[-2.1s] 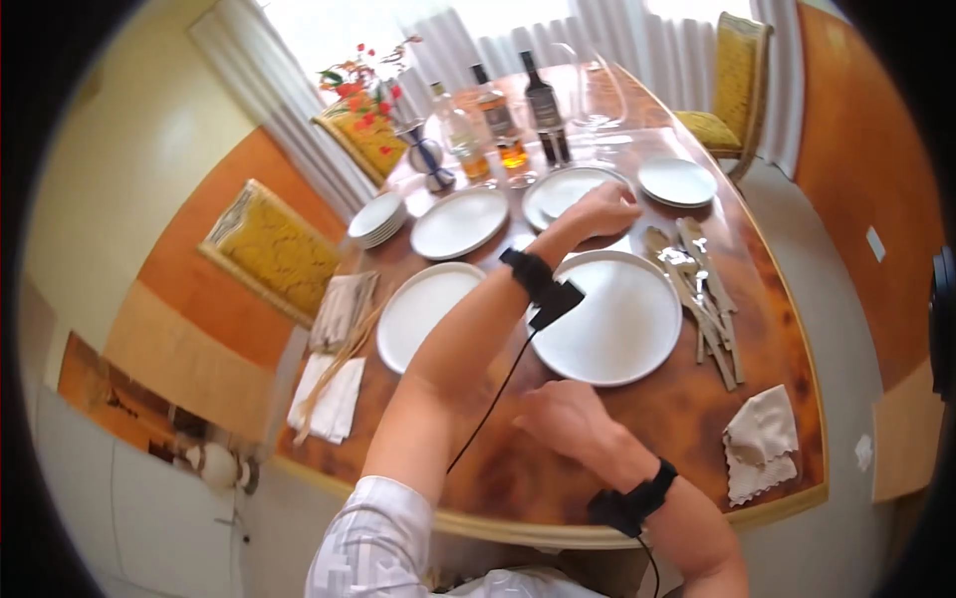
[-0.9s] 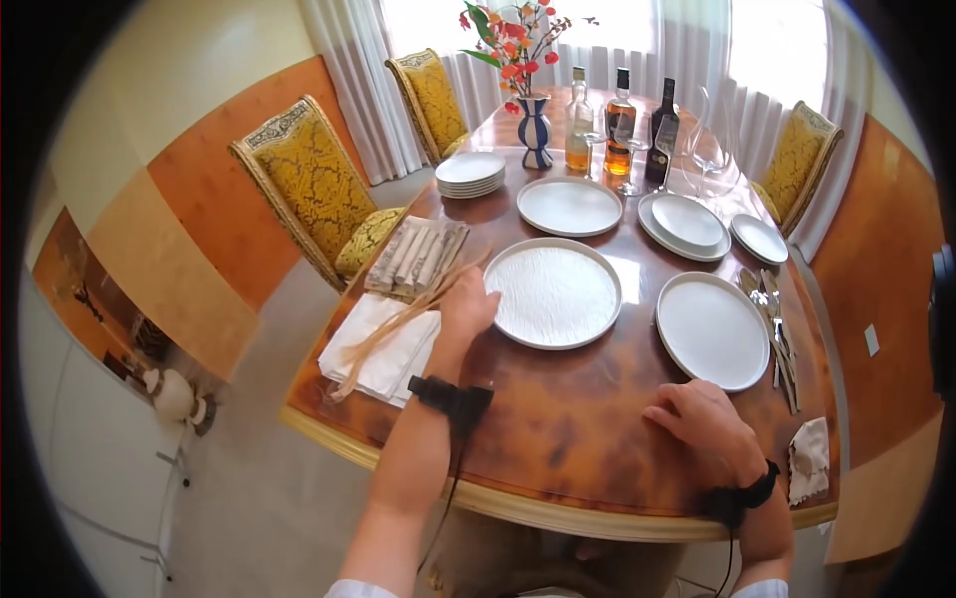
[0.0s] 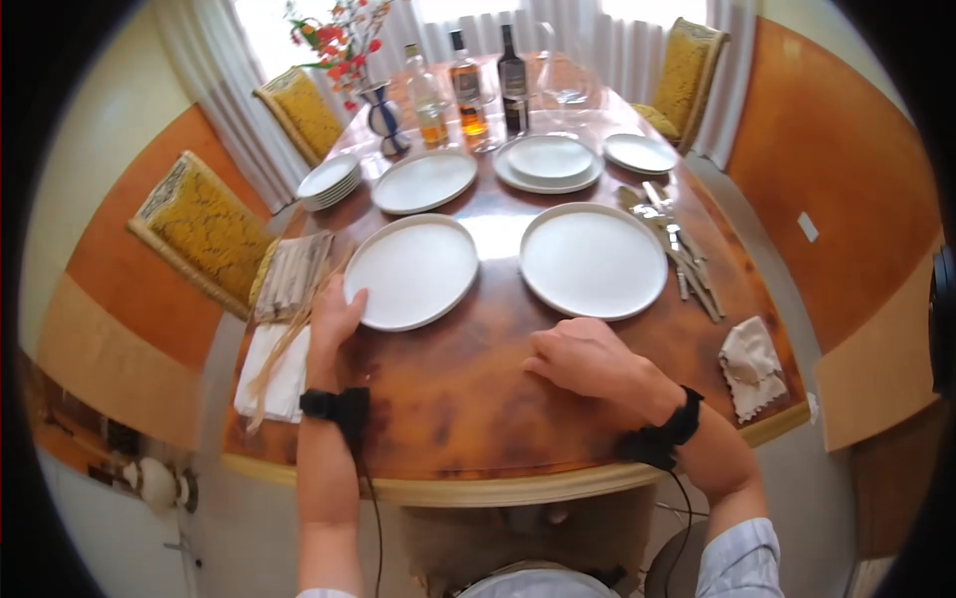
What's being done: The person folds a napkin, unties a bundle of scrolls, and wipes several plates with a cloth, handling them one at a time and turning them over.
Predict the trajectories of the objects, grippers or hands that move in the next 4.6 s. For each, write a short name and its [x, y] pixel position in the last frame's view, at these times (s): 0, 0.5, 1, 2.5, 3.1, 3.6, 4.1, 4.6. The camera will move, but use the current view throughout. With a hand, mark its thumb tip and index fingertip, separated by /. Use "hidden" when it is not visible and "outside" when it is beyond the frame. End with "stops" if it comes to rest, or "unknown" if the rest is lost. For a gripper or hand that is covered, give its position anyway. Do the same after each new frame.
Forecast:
small white plate: [548, 157] [548, 157] [548, 157] [641, 150] stops
left hand: [365, 290]/[348, 281] [361, 290]/[344, 279] [498, 175]/[488, 166] [613, 149]/[603, 154] [453, 189]/[449, 191] [358, 236]/[363, 247] [350, 274]/[341, 273] [352, 263]/[360, 262]
right hand: [529, 365]/[553, 360] [528, 365]/[551, 358] [514, 365]/[533, 359] [524, 354]/[535, 363] [524, 361]/[537, 358] [520, 367]/[532, 355] stops

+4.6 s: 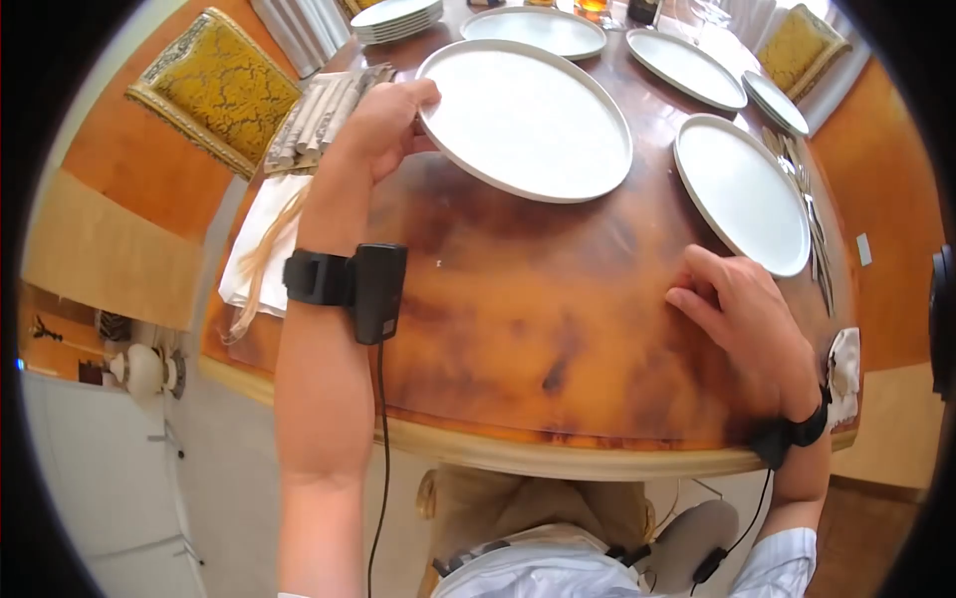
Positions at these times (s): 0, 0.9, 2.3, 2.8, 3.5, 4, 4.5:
large white rimmed plate: [524, 120] [504, 136] [516, 135] [524, 137] [534, 143] stops
left hand: [440, 90]/[448, 95] [436, 109]/[440, 116] [449, 112]/[446, 116] [453, 116]/[446, 120] [452, 124]/[433, 118] [448, 122]/[435, 118] [445, 119]/[435, 117]

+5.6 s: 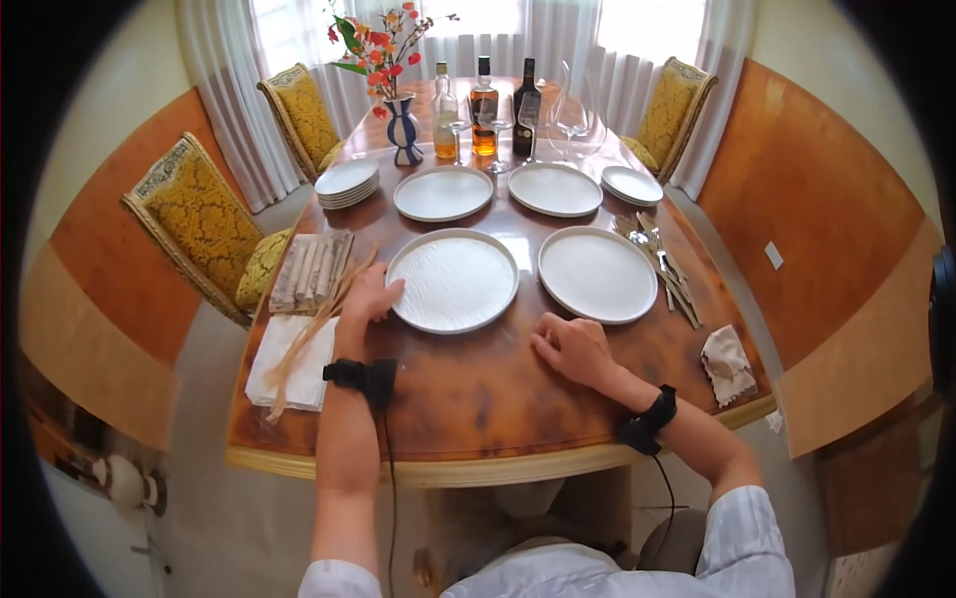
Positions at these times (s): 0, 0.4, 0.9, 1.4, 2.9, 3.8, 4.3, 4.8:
left hand: [401, 282]/[392, 277] [376, 260]/[374, 266] [386, 262]/[382, 272] [388, 275]/[384, 277] [398, 281]/[387, 275] [387, 271]/[382, 268] [390, 269]/[392, 271] [397, 273]/[390, 272]
right hand: [538, 338]/[548, 337] [541, 344]/[549, 340] [547, 377]/[544, 358] [550, 376]/[543, 356] [642, 298]/[657, 312] [554, 277]/[565, 281] [491, 324]/[494, 311] [495, 324]/[496, 310]

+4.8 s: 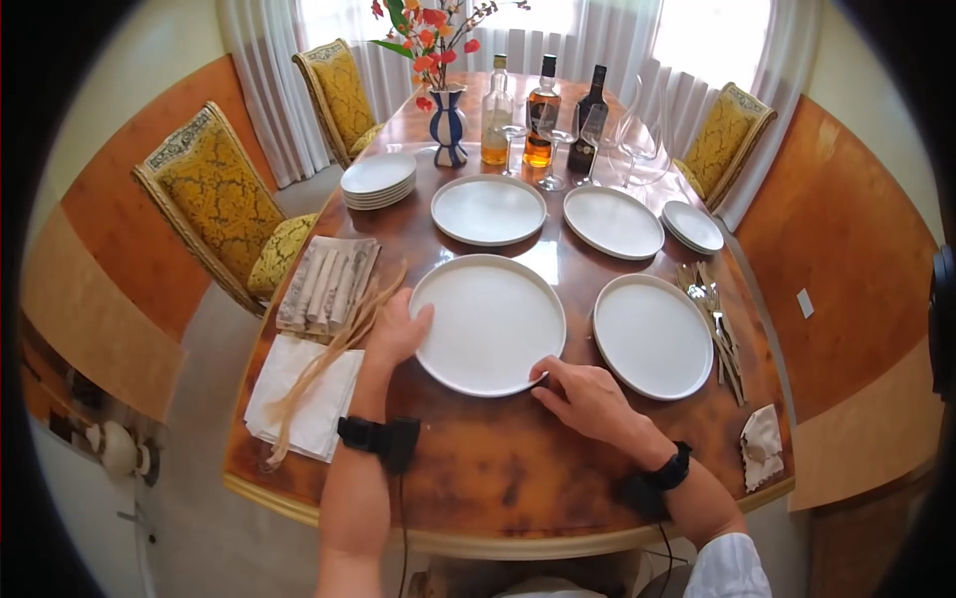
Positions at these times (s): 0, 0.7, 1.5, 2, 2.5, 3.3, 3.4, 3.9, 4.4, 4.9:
large white rimmed plate: [487, 324] [490, 323] [502, 318] [503, 318] [479, 348] [488, 369] [487, 370] [479, 373] stops
large white rimmed plate: [612, 221] [612, 221] [607, 215] [608, 213] [515, 300] [499, 312] stops
left hand: [429, 306]/[420, 300] [430, 313]/[409, 306] [427, 300]/[422, 296] [433, 304]/[426, 297] [417, 277]/[429, 302] [441, 304]/[430, 302] stops
right hand: [541, 394]/[545, 378] [603, 312]/[607, 309] [608, 246]/[607, 240] [624, 232]/[625, 227] [555, 350]/[547, 344] [525, 385]/[515, 375] [532, 382]/[528, 375] [538, 383]/[540, 373] stops

